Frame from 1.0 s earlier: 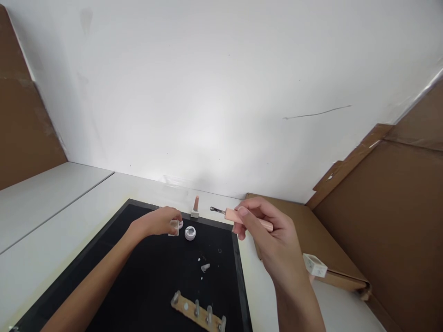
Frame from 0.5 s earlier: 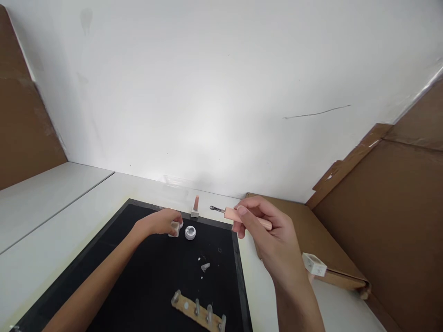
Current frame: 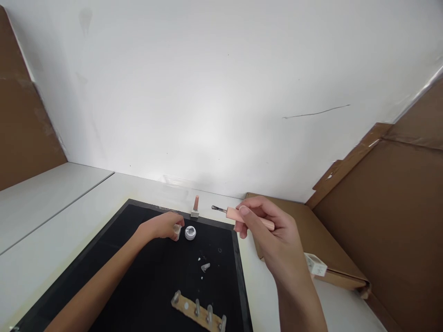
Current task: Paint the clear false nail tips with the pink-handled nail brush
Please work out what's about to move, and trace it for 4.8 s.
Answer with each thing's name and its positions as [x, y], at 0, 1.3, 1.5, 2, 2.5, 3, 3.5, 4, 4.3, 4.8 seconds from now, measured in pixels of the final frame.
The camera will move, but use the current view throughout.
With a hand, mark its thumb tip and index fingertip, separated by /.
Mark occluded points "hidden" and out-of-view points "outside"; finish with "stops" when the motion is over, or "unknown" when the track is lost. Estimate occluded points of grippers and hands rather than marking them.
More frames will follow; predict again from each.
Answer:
pink-handled nail brush: [244, 217] [250, 220] [249, 218] [249, 219] [258, 225] [245, 239] [243, 238] [241, 242] [248, 240] [242, 236]
clear false nail tip on a holder: [205, 267] [208, 261] [205, 263] [208, 262] [216, 221] [193, 223] hidden hidden hidden hidden
left hand: [175, 238]/[183, 228] [203, 257]/[206, 258] [201, 267]/[207, 260] [203, 255]/[210, 261] [211, 228]/[211, 230] [205, 230]/[205, 238] [205, 232]/[204, 238] [204, 230]/[205, 236] [201, 225]/[202, 233] [199, 226]/[205, 235]
right hand: [238, 204]/[238, 216] [244, 205]/[242, 217] [243, 203]/[242, 216] [243, 205]/[243, 218] [247, 217]/[247, 214] [234, 236]/[233, 235] [234, 239]/[231, 239] [231, 241]/[226, 241] [238, 237]/[230, 237] [233, 232]/[225, 233]

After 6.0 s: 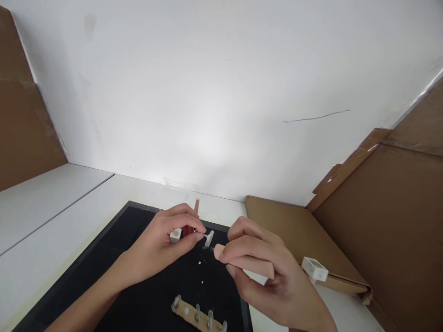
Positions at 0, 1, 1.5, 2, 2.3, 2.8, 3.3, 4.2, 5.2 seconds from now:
pink-handled nail brush: [239, 259] [239, 252] [239, 259] [252, 245] [242, 250] [242, 243] [252, 254] [254, 246] [242, 242]
clear false nail tip on a holder: [209, 239] [212, 243] [211, 241] [210, 243] [212, 244] [215, 254] [209, 245] [209, 238] [209, 233]
left hand: [199, 234]/[206, 237] [201, 238]/[210, 243] [200, 237]/[209, 242] [199, 239]/[208, 243] [200, 240]/[209, 244] [204, 247]/[213, 251] [204, 237]/[209, 241] [208, 237]/[210, 246] [209, 237]/[210, 243]
right hand: [236, 258]/[221, 266] [237, 254]/[220, 257] [237, 260]/[220, 266] [240, 243]/[234, 248] [228, 245]/[230, 261] [226, 238]/[231, 248] [232, 249]/[243, 270] [237, 235]/[244, 252] [228, 234]/[232, 246]

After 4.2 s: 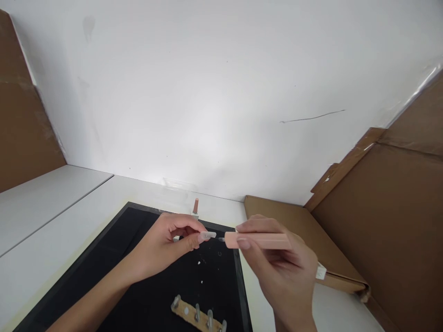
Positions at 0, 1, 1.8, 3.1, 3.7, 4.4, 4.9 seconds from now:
pink-handled nail brush: [251, 241] [240, 237] [246, 241] [250, 256] [260, 263] [250, 259] [253, 252]
right hand: [235, 231]/[241, 247] [226, 231]/[229, 241] [232, 231]/[236, 246] [231, 244]/[229, 246] [240, 245]/[239, 258] [232, 250]/[232, 257] [235, 245]/[233, 244]

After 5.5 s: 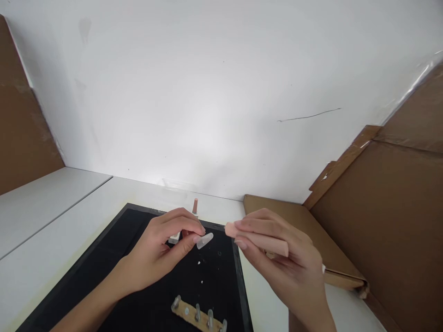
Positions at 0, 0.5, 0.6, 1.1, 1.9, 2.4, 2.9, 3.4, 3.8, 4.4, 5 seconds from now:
pink-handled nail brush: [252, 238] [254, 238] [255, 248] [252, 257] [246, 237] [239, 241] [240, 240] [242, 246] [243, 252] [242, 241] [245, 249]
right hand: [237, 235]/[235, 231] [238, 234]/[236, 231] [235, 243]/[234, 240] [231, 251]/[231, 251] [232, 230]/[231, 231] [224, 234]/[226, 239] [224, 235]/[224, 234] [223, 239]/[225, 241] [221, 245]/[224, 243] [222, 239]/[224, 237] [223, 246]/[229, 250]

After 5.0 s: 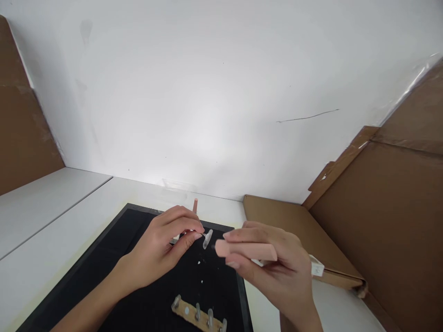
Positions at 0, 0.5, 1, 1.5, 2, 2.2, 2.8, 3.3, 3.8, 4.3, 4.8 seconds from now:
pink-handled nail brush: [242, 250] [238, 245] [243, 252] [241, 238] [249, 242] [240, 234] [246, 246] [240, 242] [263, 228] [284, 239] [288, 246]
clear false nail tip on a holder: [208, 239] [207, 239] [207, 239] [206, 240] [207, 240] [207, 239] [209, 238] [208, 239] [201, 233] [213, 237] [197, 267]
left hand: [195, 231]/[206, 234] [195, 231]/[207, 235] [195, 232]/[206, 234] [193, 231]/[206, 235] [194, 232]/[203, 237] [194, 233]/[203, 237] [196, 234]/[204, 237] [195, 232]/[205, 237] [194, 225]/[202, 229] [218, 236]/[215, 243] [201, 271]/[197, 276]
right hand: [221, 247]/[226, 251] [220, 243]/[223, 243] [221, 247]/[223, 245] [225, 236]/[225, 231] [231, 237]/[231, 243] [224, 234]/[226, 232] [227, 244]/[229, 252] [223, 242]/[224, 235] [246, 223]/[243, 217] [263, 232]/[265, 230] [268, 236]/[267, 248]

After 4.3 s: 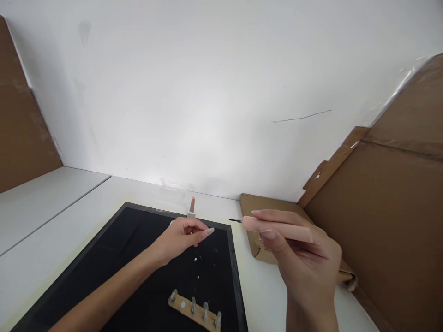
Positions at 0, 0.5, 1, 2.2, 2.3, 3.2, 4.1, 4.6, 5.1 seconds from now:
pink-handled nail brush: [272, 228] [275, 234] [221, 236] [190, 244] [191, 244] [190, 247] [191, 248] [189, 246] [191, 244]
clear false nail tip on a holder: [209, 231] [194, 262] [187, 255] [176, 244] stops
left hand: [213, 231]/[211, 238] [198, 265]/[194, 271] [190, 257]/[189, 264] [178, 249]/[178, 256] [179, 249]/[177, 256] [180, 247]/[181, 253] [179, 245]/[181, 251] [181, 246]/[181, 252] [180, 246]/[180, 255]
right hand: [253, 223]/[254, 220] [258, 226]/[256, 236] [213, 234]/[209, 247] [193, 246]/[176, 251] [194, 246]/[179, 256] [189, 250]/[170, 250] [191, 252]/[171, 253] [187, 251]/[170, 248] [191, 247]/[177, 250]

